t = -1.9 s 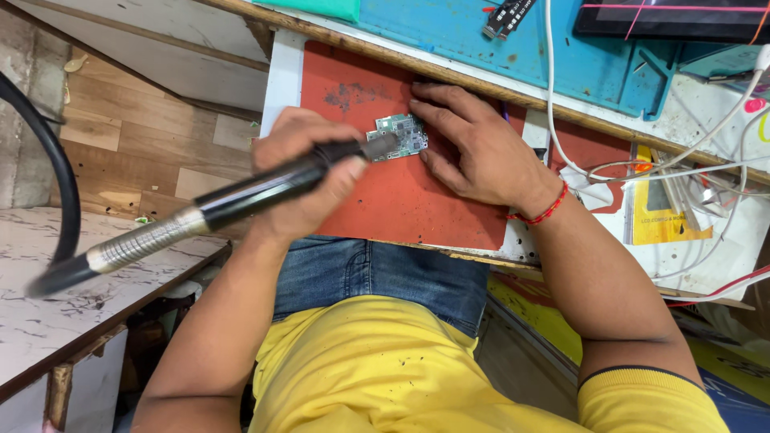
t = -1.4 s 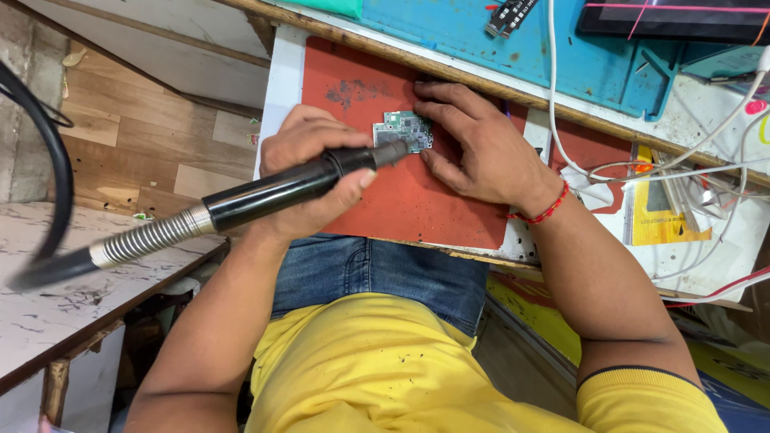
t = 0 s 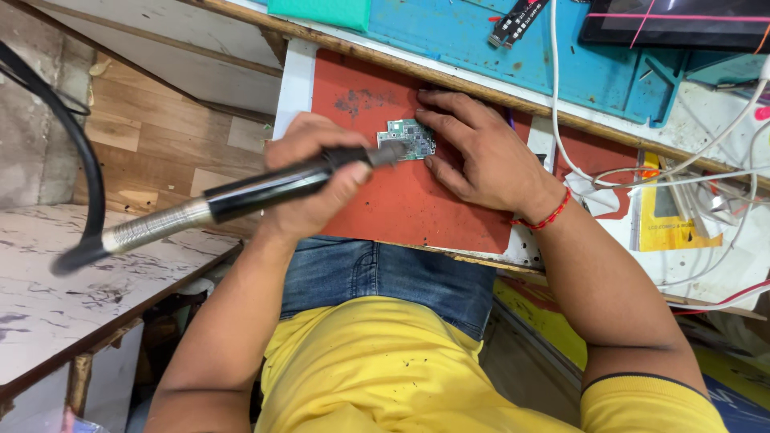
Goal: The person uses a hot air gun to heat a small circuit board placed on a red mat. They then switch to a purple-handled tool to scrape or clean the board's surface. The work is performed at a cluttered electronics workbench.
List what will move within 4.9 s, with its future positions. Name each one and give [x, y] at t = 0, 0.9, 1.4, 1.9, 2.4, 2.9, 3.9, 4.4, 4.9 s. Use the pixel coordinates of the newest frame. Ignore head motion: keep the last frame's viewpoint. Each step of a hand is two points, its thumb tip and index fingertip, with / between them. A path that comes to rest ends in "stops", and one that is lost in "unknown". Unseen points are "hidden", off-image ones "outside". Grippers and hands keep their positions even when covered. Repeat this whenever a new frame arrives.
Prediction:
black hot air gun: [253, 195] [251, 190] [247, 187] [261, 200] [257, 199] [260, 198] [234, 194] [243, 197] [243, 197]
left hand: [370, 173]/[362, 147] [361, 154]/[346, 130] [369, 170]/[362, 146] [376, 184]/[369, 153] [373, 180]/[365, 148] [373, 174]/[363, 141] [345, 150]/[334, 126] [366, 184]/[362, 153] [360, 175]/[356, 149]

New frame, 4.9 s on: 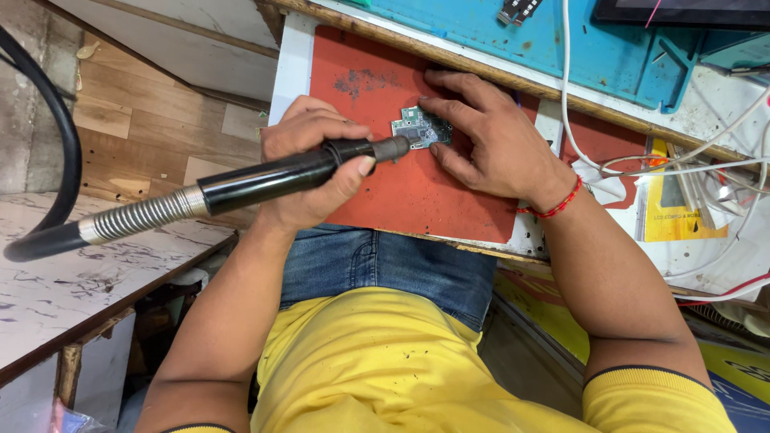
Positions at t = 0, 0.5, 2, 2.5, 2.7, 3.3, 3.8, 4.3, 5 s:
black hot air gun: [245, 186] [249, 186] [235, 176] [231, 178] [229, 181] [239, 185] [230, 178] [229, 177] [241, 184]
left hand: [367, 163]/[362, 137] [372, 162]/[364, 135] [355, 132]/[344, 110] [350, 137]/[343, 115] [350, 130]/[340, 109] [364, 149]/[350, 115] [353, 141]/[342, 112] [351, 136]/[340, 109] [363, 149]/[355, 127]
right hand: [442, 152]/[424, 101] [442, 151]/[425, 102] [440, 153]/[423, 101] [436, 148]/[431, 96] [437, 148]/[428, 96] [436, 152]/[424, 98] [433, 151]/[421, 96] [426, 144]/[432, 91] [439, 150]/[427, 96]

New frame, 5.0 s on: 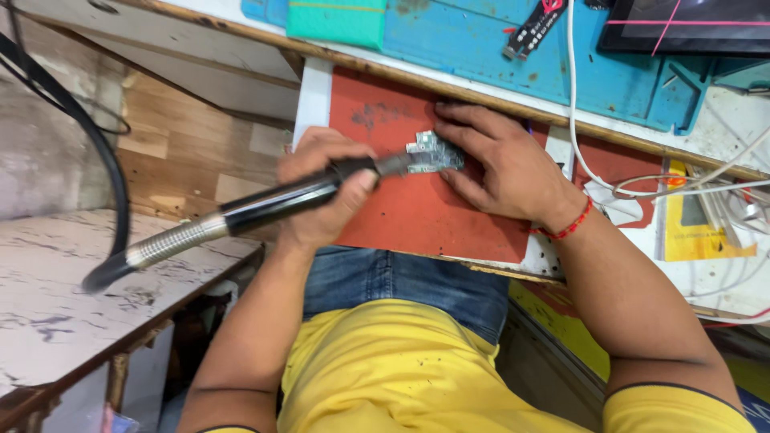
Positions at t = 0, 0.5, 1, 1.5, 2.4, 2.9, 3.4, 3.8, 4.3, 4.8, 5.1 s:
black hot air gun: [265, 207] [265, 215] [269, 216] [264, 212] [281, 222] [268, 212] [267, 214] [257, 213] [266, 211] [262, 212] [253, 211]
small green circuit board: [434, 153] [432, 146] [432, 148] [428, 150] [421, 156] [416, 160] [419, 159] [417, 155] [420, 158] [430, 160] [435, 159]
left hand: [374, 175]/[368, 154] [377, 182]/[368, 156] [380, 189]/[372, 165] [377, 178]/[369, 154] [396, 196]/[382, 157] [379, 173]/[364, 142] [384, 183]/[370, 149] [370, 165]/[358, 139] [382, 180]/[370, 154] [377, 188]/[371, 164] [369, 173]/[360, 154]
right hand: [449, 173]/[437, 123] [444, 170]/[444, 120] [445, 172]/[440, 122] [445, 171]/[436, 119] [443, 175]/[436, 122] [445, 178]/[431, 125] [447, 177]/[430, 124] [446, 174]/[434, 123] [447, 181]/[429, 126] [435, 195]/[464, 155] [444, 189]/[437, 135]

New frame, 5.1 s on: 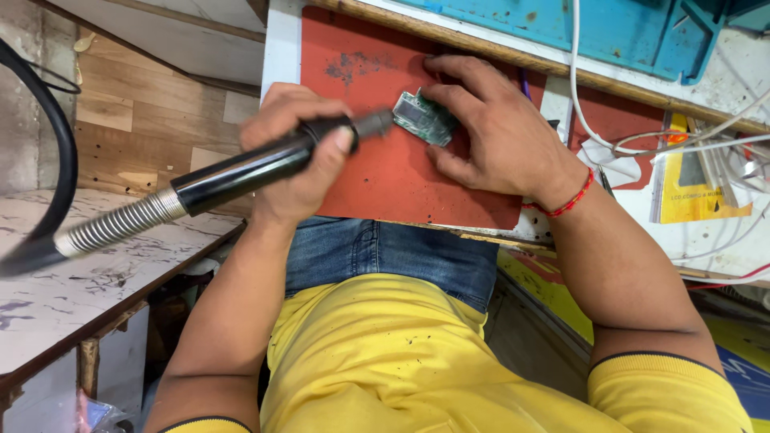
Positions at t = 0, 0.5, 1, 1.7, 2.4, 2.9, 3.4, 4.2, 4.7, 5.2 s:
black hot air gun: [223, 180] [228, 182] [234, 176] [248, 184] [256, 185] [239, 189] [229, 183] [237, 180] [227, 186] [237, 179]
left hand: [352, 133]/[341, 113] [350, 132]/[340, 105] [366, 144]/[356, 119] [375, 149]/[360, 115] [386, 160]/[376, 125] [369, 149]/[358, 122] [352, 128]/[339, 102] [363, 137]/[353, 111] [349, 125]/[335, 102] [364, 136]/[352, 106]
right hand: [436, 151]/[427, 89] [455, 136]/[428, 80] [452, 135]/[428, 74] [445, 131]/[436, 68] [438, 138]/[428, 79] [444, 134]/[440, 77] [442, 134]/[435, 75] [445, 134]/[432, 78] [447, 134]/[434, 78] [448, 141]/[426, 85]

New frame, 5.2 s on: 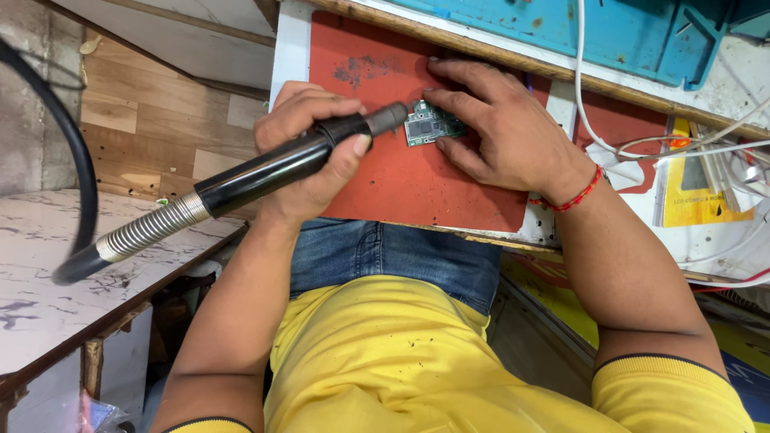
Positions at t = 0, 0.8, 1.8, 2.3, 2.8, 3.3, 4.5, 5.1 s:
black hot air gun: [241, 183] [255, 190] [263, 190] [256, 187] [229, 183] [240, 184] [249, 183] [259, 185]
small green circuit board: [433, 124] [430, 119] [427, 117] [427, 113] [426, 113] [423, 110] [422, 110] [416, 122]
left hand: [366, 141]/[354, 112] [381, 162]/[370, 127] [388, 167]/[378, 127] [375, 146]/[361, 115] [350, 134]/[342, 116] [364, 145]/[353, 119] [376, 146]/[363, 115] [384, 158]/[376, 125]
right hand: [448, 146]/[426, 92] [441, 144]/[430, 88] [448, 139]/[435, 84] [444, 138]/[438, 78] [445, 138]/[436, 82] [444, 131]/[436, 79] [441, 134]/[441, 76] [442, 143]/[430, 85]

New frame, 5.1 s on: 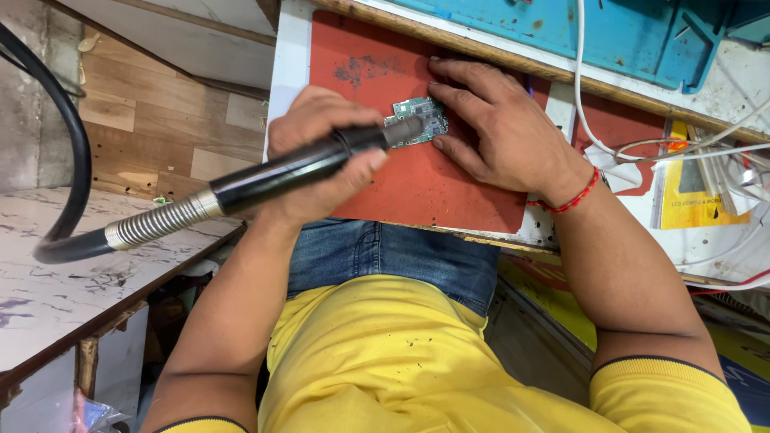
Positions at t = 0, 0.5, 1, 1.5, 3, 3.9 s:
black hot air gun: [257, 183] [260, 186] [218, 184] [219, 189] hidden hidden
small green circuit board: [416, 121] [417, 121] [414, 122] [415, 123] [419, 116] [433, 119]
purple-handled brush: [531, 87] [531, 87] [531, 87] [531, 87] [531, 87] [572, 142]
left hand: [384, 156]/[376, 124] [383, 167]/[375, 133] [345, 143]/[338, 125] [344, 142]/[337, 118] outside [410, 149]/[407, 104]
right hand: [442, 142]/[430, 84] [442, 144]/[431, 87] [439, 142]/[430, 86] [439, 141]/[432, 87] [418, 173]/[415, 142] [538, 162]/[567, 135]

